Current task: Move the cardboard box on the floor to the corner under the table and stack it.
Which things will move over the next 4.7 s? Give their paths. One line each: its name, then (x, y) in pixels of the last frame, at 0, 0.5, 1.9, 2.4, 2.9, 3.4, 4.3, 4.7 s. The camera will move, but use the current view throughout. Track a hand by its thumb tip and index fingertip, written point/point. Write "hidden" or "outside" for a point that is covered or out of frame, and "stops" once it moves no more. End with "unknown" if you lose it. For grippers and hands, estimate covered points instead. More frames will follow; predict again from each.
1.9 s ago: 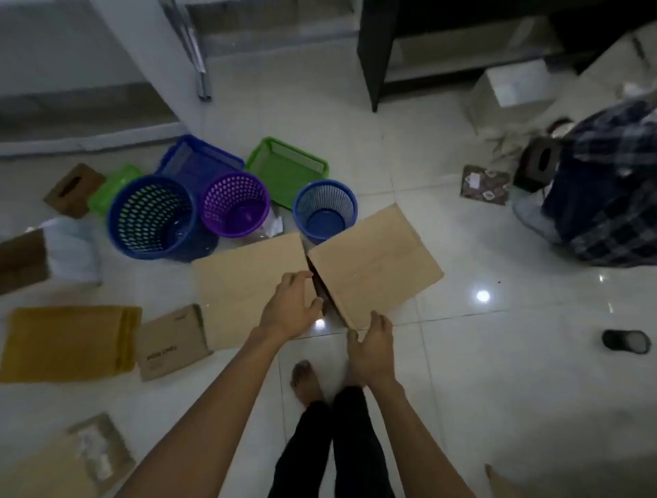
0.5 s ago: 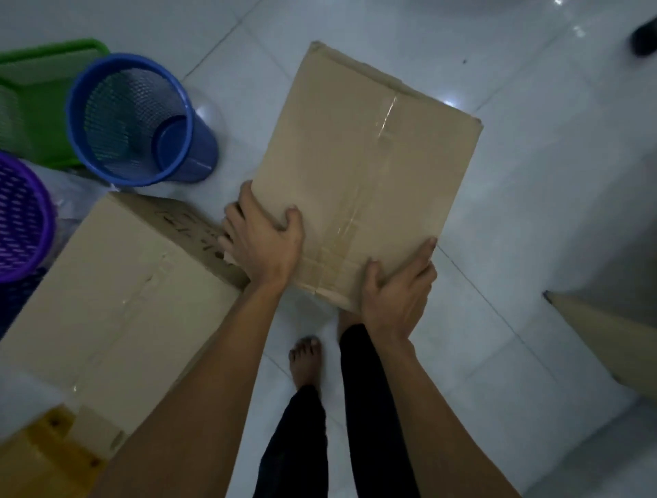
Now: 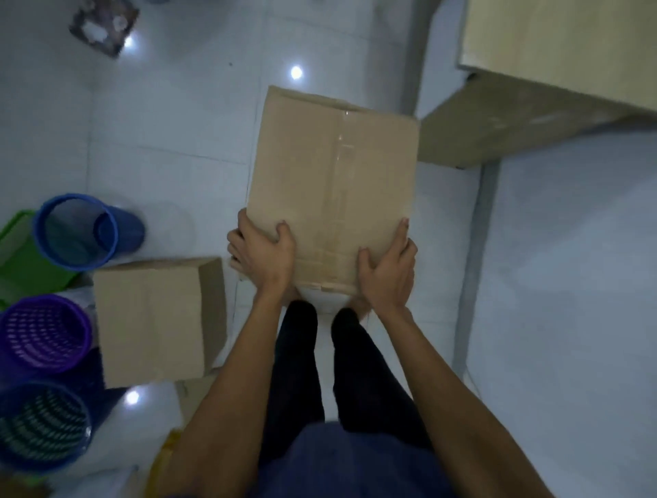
brown cardboard box with wide tape: (334, 190) (454, 252) (447, 198) (463, 187) (467, 180) (461, 196) stops
left hand: (282, 225)/(246, 213) (470, 287)/(435, 262) (451, 237)/(456, 220) (469, 240)/(469, 219) (463, 227)/(464, 204) (359, 417)/(358, 404) (109, 469)/(96, 460) (137, 364)/(107, 358)
right hand: (364, 248)/(407, 222) (519, 337)/(563, 327) (454, 248)/(474, 243) (476, 245)/(494, 232) (487, 244)/(493, 235) (487, 377)/(485, 355) (154, 424)/(142, 396) (167, 388)/(139, 361)

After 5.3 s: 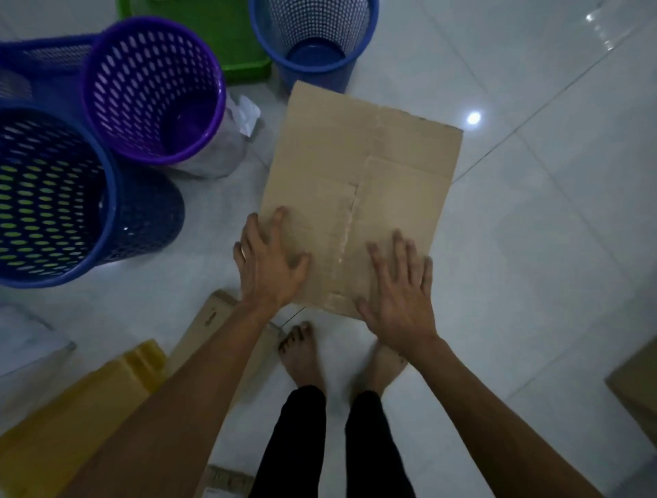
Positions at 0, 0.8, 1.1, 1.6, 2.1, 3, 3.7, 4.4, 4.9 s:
brown cardboard box with clear tape: (354, 200) (596, 376) outside outside outside (589, 468) (602, 465) (628, 455) (622, 448)
left hand: (306, 255)/(281, 207) outside unknown
right hand: (357, 297)/(376, 242) outside unknown

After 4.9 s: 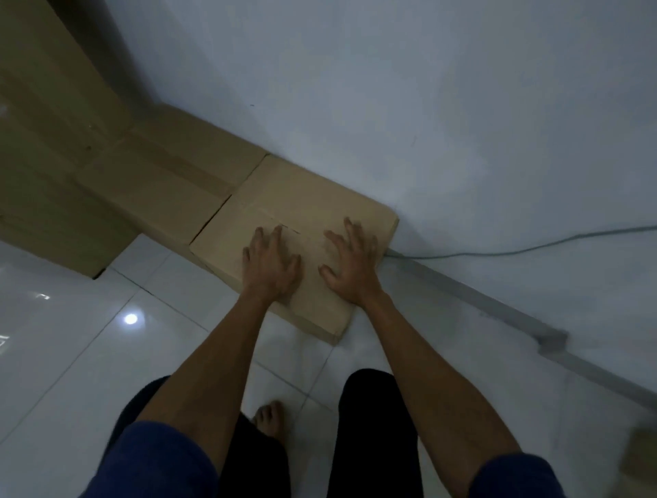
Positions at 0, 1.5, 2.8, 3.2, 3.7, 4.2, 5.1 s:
brown cardboard box with clear tape: (295, 241) (330, 226) stops
small plain cardboard box: hidden hidden hidden hidden hidden outside (153, 157)

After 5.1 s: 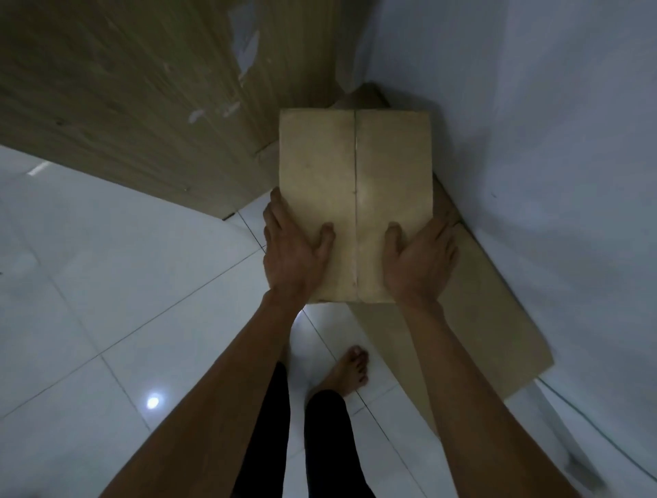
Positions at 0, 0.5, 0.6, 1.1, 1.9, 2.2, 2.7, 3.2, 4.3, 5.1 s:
small plain cardboard box: (355, 203) (357, 199) (363, 193) (369, 173) (372, 144) stops
left hand: (331, 221)/(274, 188) (348, 205)/(341, 152) (355, 205)/(338, 152) (358, 213)/(356, 159) (373, 222)/(366, 148) unknown
right hand: (397, 223)/(445, 210) (343, 239)/(394, 211) (359, 236)/(402, 199) (334, 272)/(386, 217) (412, 275)/(506, 230) unknown

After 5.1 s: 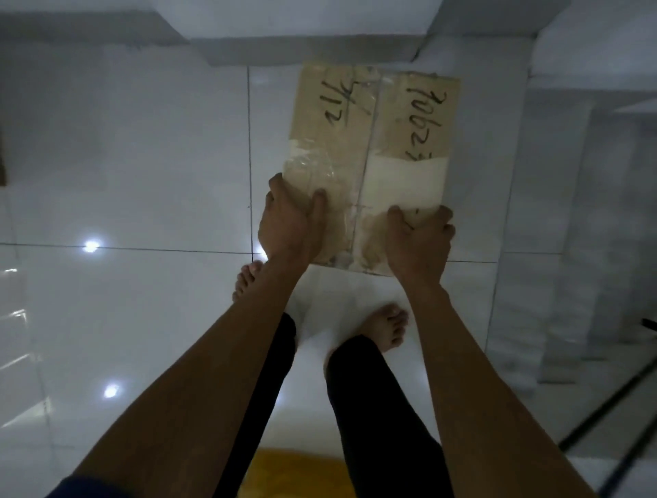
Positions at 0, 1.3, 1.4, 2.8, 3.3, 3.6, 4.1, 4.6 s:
small cardboard box with handwritten numbers: (368, 169) hidden hidden outside outside outside outside outside

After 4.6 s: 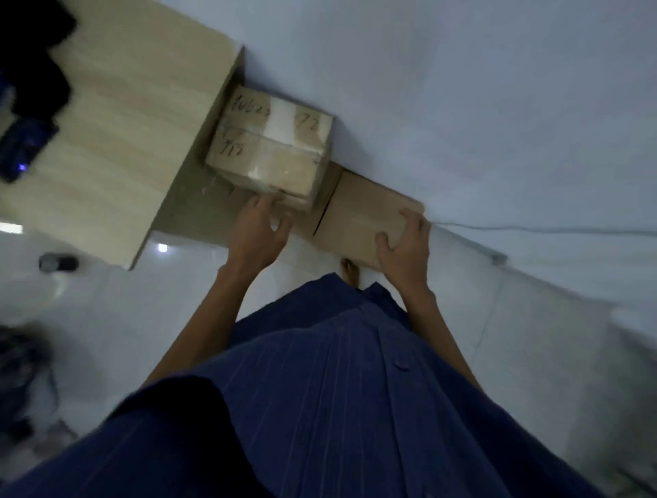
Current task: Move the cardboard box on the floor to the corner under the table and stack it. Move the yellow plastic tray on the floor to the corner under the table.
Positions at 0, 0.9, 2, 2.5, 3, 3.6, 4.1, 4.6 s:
yellow plastic tray: hidden outside outside outside outside outside outside (656, 460)
left hand: (288, 214)/(283, 197) outside/(562, 495) outside outside (459, 495)/(464, 485) outside outside (612, 435)/(598, 411)
right hand: (382, 231)/(401, 208) outside outside outside outside outside outside outside

